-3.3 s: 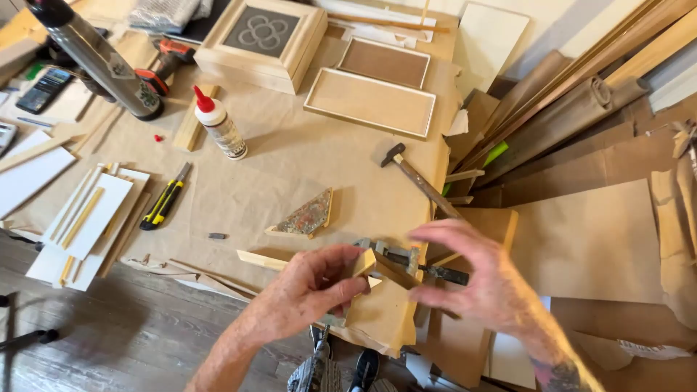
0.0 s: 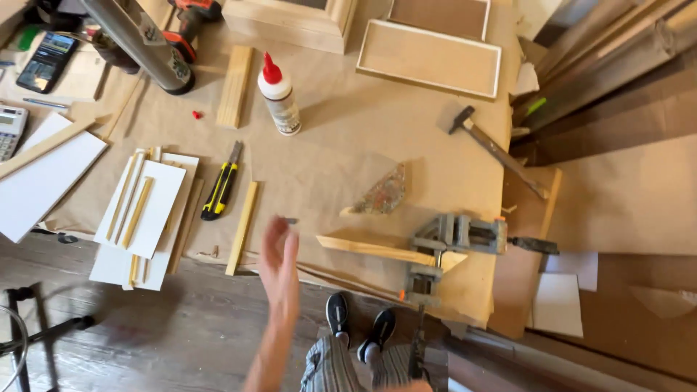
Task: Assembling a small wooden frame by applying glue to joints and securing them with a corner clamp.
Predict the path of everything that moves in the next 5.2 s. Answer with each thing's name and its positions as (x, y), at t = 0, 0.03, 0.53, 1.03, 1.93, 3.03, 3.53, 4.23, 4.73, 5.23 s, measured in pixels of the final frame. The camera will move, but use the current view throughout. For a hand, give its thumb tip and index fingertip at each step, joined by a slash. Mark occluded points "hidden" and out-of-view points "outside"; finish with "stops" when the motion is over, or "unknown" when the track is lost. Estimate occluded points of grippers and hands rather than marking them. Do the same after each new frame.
yellow and black utility knife: (222, 185) (222, 185) (244, 160) (531, 328) (483, 300) (476, 317) (487, 312) (519, 295) (397, 263) (228, 185)
left hand: (292, 236)/(278, 217) (294, 223)/(276, 204) (250, 184)/(242, 168) (450, 288)/(449, 261) (417, 276)/(425, 258) (416, 279)/(425, 259) (416, 278)/(424, 259) (458, 292)/(450, 282) (251, 279)/(271, 292) unknown

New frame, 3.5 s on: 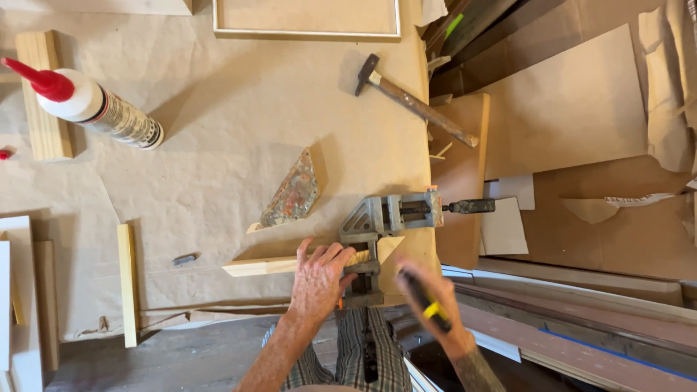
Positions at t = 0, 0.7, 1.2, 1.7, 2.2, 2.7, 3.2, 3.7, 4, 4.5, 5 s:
yellow and black utility knife: (425, 299) (449, 295) (287, 325) (34, 271) (104, 220) (81, 221) stops
short white and gold moulding strip: (16, 296) (16, 296) (16, 296) (16, 296) (16, 296) (8, 279) outside (74, 275) (94, 247) (223, 270) (196, 317)
long white and gold moulding strip: outside outside outside outside outside outside outside outside outside outside (101, 364)
left hand: (349, 276)/(352, 256) (383, 311)/(373, 301) (116, 389)/(153, 391) unknown
right hand: (393, 296)/(389, 274) (422, 292)/(409, 282) (276, 319)/(260, 310) (72, 285)/(68, 275) (123, 211)/(99, 208) (2, 294)/(10, 284) (59, 333)/(63, 319) (74, 311)/(83, 287) (102, 285)/(94, 255) (219, 261)/(208, 247) (192, 322)/(183, 305)

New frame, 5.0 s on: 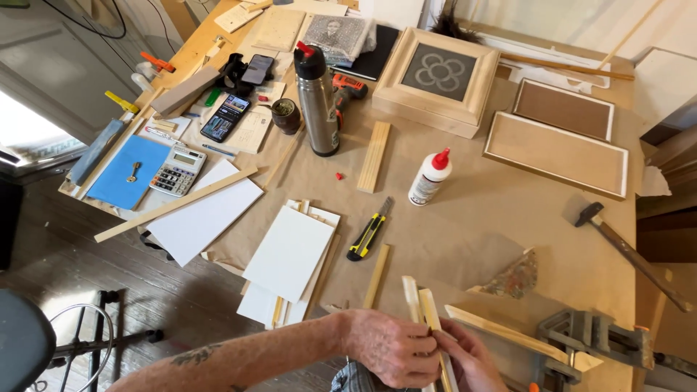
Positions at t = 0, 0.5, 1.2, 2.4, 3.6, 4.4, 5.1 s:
white glue bottle with red nozzle: (429, 180) (429, 180) (429, 180) (429, 180) (429, 180) (470, 171) outside
short white and gold moulding strip: (436, 332) (501, 369) outside outside outside (380, 297) (437, 313)
long white and gold moulding strip: (417, 327) (502, 381) outside outside outside (367, 301) (397, 311)
left hand: (434, 371)/(428, 363) outside outside/(582, 371) outside outside (362, 304)/(372, 296) (440, 317)/(429, 301)
right hand: (439, 335)/(428, 319) (490, 369)/(488, 358) outside/(561, 386) outside outside (499, 151)/(487, 152) outside

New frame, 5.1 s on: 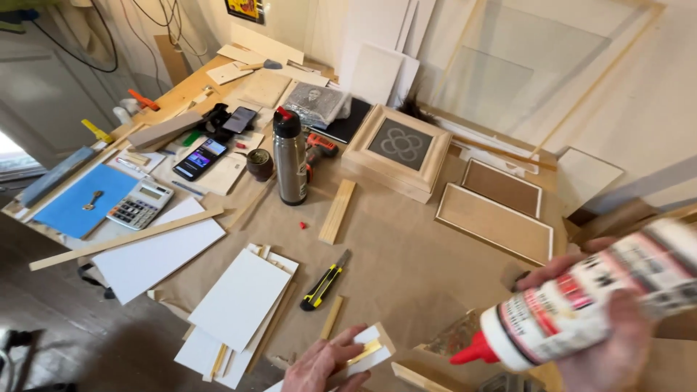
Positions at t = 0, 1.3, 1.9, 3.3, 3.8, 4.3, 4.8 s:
white glue bottle with red nozzle: (583, 305) (573, 273) (570, 270) (531, 238) (485, 176) (405, 237) (390, 234)
short white and gold moulding strip: (365, 363) outside outside (405, 388) (372, 346) (342, 372) (342, 373)
long white and gold moulding strip: (329, 359) outside outside outside (326, 349) (323, 363) (318, 361)
left hand: (369, 369)/(361, 351) outside/(412, 382) outside/(409, 388) outside/(398, 378) (374, 354)/(366, 336) (320, 372)/(325, 370) (334, 376)/(324, 377)
right hand: (610, 293)/(581, 253) (579, 244)/(548, 225) (577, 243)/(547, 230) (542, 218)/(525, 203) (510, 143)/(479, 149) (392, 244)/(394, 245) (369, 271)/(354, 259)

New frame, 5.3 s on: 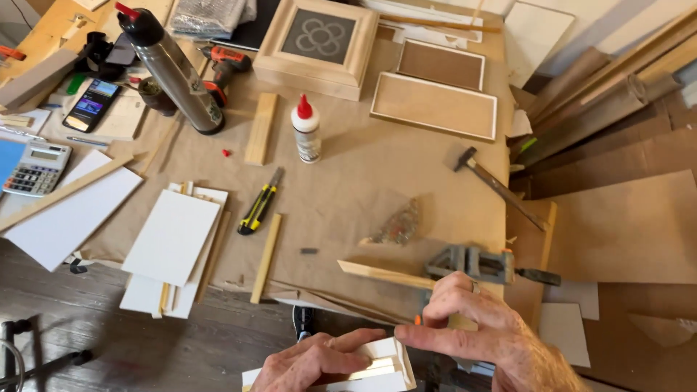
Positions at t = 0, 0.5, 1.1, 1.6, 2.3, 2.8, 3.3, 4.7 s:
short white and gold moulding strip: (370, 382) outside outside outside outside outside outside outside
long white and gold moulding strip: (321, 365) outside outside outside outside outside outside outside
left hand: (354, 383)/(366, 372) outside outside outside outside outside outside outside
right hand: outside/(391, 326) outside outside outside outside outside outside outside

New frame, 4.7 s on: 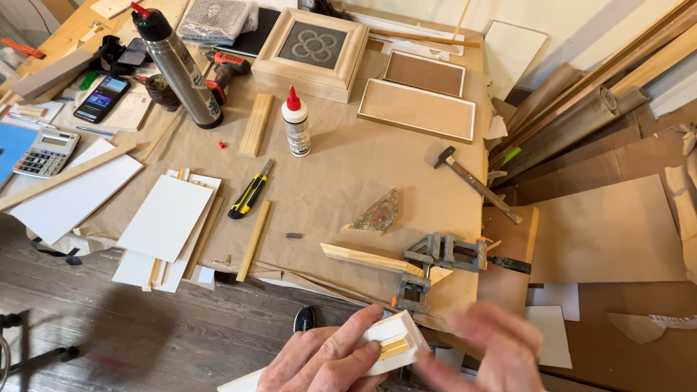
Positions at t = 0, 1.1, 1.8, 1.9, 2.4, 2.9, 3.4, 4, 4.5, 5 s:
short white and gold moulding strip: (392, 359) (395, 371) (390, 367) (389, 367) (388, 364) (406, 385) (405, 379) (325, 357) (423, 308) (413, 288)
long white and gold moulding strip: (316, 356) (313, 367) (313, 361) (312, 360) (314, 356) (348, 365) (349, 359) (311, 336) (380, 289) (368, 263)
left hand: (386, 360)/(374, 345) (386, 373)/(371, 357) (383, 367)/(368, 353) (383, 366)/(368, 354) (379, 365)/(373, 349) (376, 378)/(383, 380) (387, 372)/(390, 369) (321, 345)/(335, 337) (416, 313)/(418, 293) (402, 292)/(408, 276)
right hand: (400, 358)/(443, 322) (434, 362)/(410, 327) (395, 361)/(403, 352) (398, 363)/(414, 342) (412, 373)/(435, 355) (426, 357)/(429, 356) (504, 381)/(471, 365) (441, 348)/(421, 332) (428, 357)/(397, 357) (523, 304)/(474, 279)

